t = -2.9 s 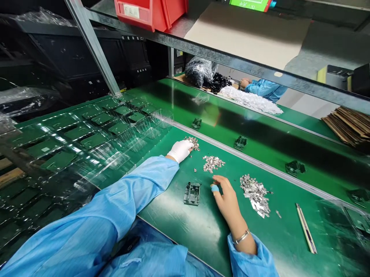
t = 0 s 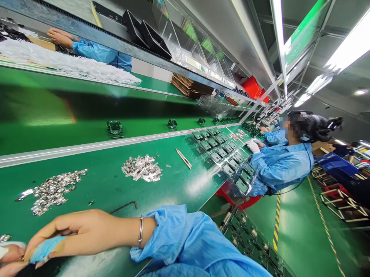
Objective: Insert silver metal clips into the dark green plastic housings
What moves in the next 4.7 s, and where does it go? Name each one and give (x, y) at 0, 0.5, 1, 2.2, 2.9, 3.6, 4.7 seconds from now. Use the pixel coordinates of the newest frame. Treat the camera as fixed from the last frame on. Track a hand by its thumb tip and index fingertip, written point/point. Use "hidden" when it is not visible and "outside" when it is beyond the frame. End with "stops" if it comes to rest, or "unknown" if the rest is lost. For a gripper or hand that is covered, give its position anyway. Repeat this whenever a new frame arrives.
dark green plastic housing: (49, 267) hidden hidden (20, 271) (27, 265) (33, 259) (30, 273)

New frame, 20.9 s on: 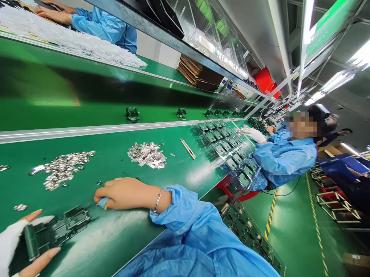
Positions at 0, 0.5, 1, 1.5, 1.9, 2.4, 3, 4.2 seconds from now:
dark green plastic housing: hidden (64, 224) (67, 224) (67, 224) (69, 220) (59, 229) (72, 228) (88, 219)
right hand: (103, 206)/(99, 202) (112, 198)/(103, 202) (112, 202)/(98, 210) (115, 205)/(99, 214) (102, 198)/(93, 198) (136, 170)/(130, 172) (152, 159)/(151, 158) (88, 208)/(80, 210)

